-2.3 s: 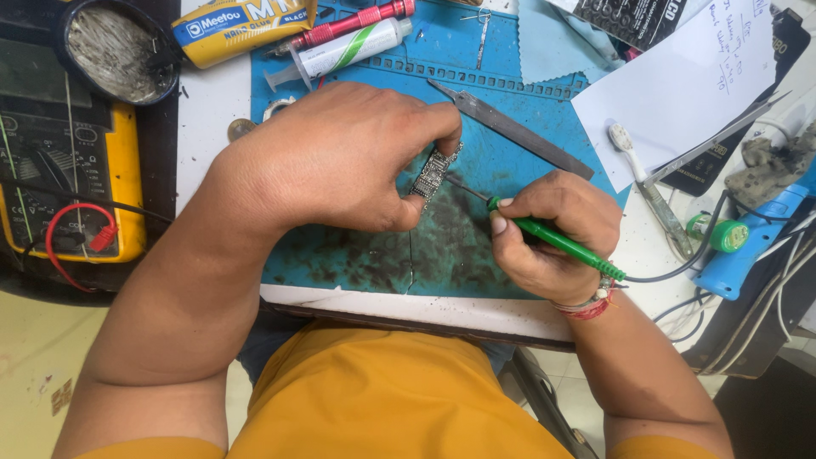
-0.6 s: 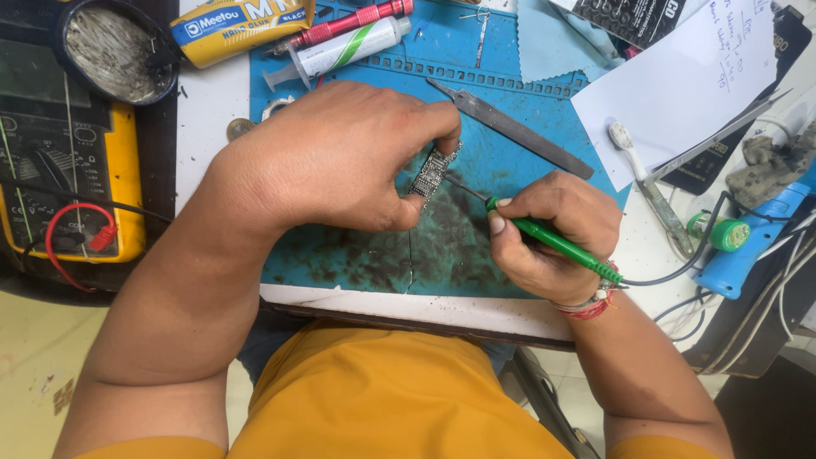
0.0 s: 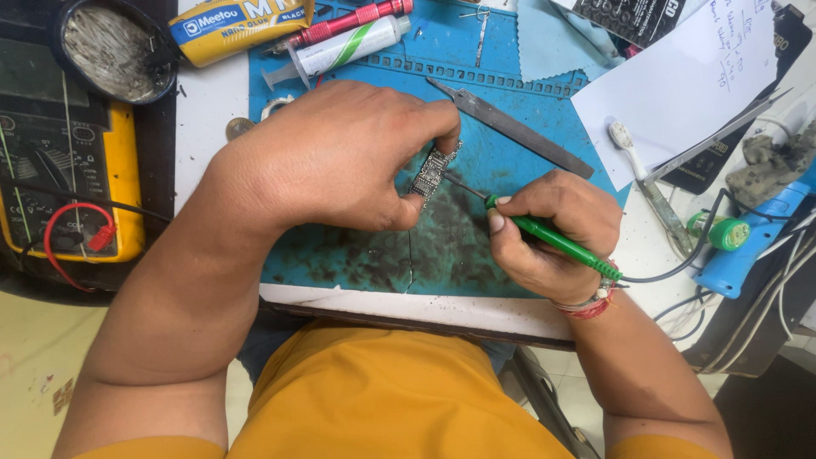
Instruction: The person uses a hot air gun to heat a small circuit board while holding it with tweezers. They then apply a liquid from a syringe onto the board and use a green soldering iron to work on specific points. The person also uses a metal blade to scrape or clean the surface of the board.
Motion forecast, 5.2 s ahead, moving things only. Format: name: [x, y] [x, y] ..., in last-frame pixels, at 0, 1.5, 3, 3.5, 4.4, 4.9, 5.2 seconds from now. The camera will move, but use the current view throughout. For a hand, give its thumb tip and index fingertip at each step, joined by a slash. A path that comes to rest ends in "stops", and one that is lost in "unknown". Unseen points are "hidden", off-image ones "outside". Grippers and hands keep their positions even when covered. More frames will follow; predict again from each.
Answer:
green soldering iron: [537, 228] [539, 229] [547, 217] [553, 211] [546, 215] stops
right hand: [499, 210]/[512, 208] [501, 211]/[513, 208] [505, 203]/[519, 199] [512, 196]/[523, 190] [505, 198]/[519, 197] stops

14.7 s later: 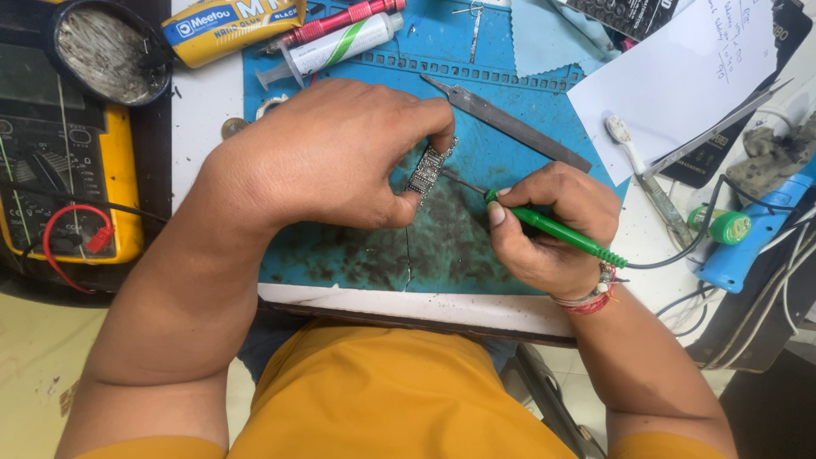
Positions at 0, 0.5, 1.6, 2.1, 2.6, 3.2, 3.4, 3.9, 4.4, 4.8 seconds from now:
green soldering iron: [538, 222] [542, 223] [541, 223] [539, 222] [539, 223] [538, 221] [538, 221] [536, 222] [535, 222] [559, 220]
right hand: [496, 203]/[512, 201] [499, 203]/[518, 199] [498, 206]/[517, 202] [497, 205]/[514, 200] [497, 205]/[513, 200] [497, 203]/[513, 198] [497, 203]/[513, 201] [496, 203]/[512, 199] [495, 203]/[510, 198] [513, 198]/[533, 195]

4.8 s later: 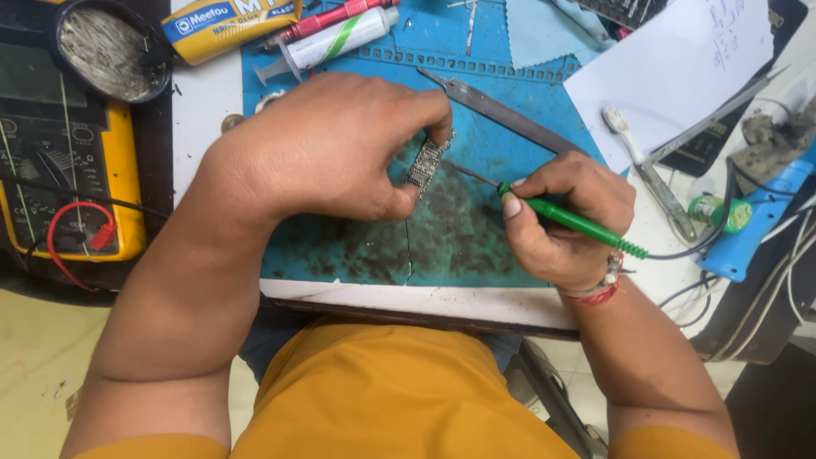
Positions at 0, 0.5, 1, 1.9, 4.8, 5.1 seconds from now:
green soldering iron: [556, 214] [558, 294] hidden hidden hidden hidden
small circuit board: [427, 162] [434, 186] [446, 187] [454, 180] [440, 197] [440, 197]
metal tweezers: [714, 119] [714, 119] [714, 119] [714, 119] hidden [584, 68]
left hand: [403, 199]/[429, 139] [407, 205]/[430, 145] [415, 204]/[440, 143] [423, 195]/[448, 135] outside/[339, 9] unknown
right hand: [510, 194]/[530, 191] [530, 284]/[535, 281] unknown

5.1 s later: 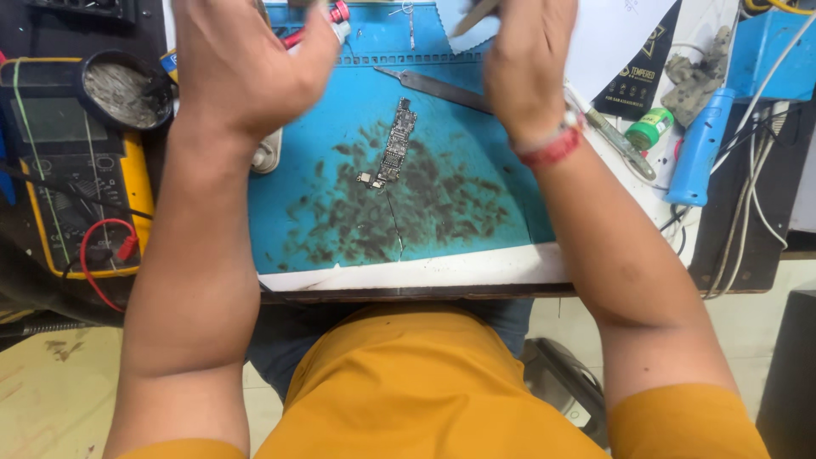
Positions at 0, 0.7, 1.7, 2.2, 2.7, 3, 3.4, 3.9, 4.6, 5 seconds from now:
metal tweezers: [476, 15] [517, 112] [494, 155] stops
right hand: outside/[475, 21] [457, 128]/[450, 122] [434, 163]/[438, 149] stops

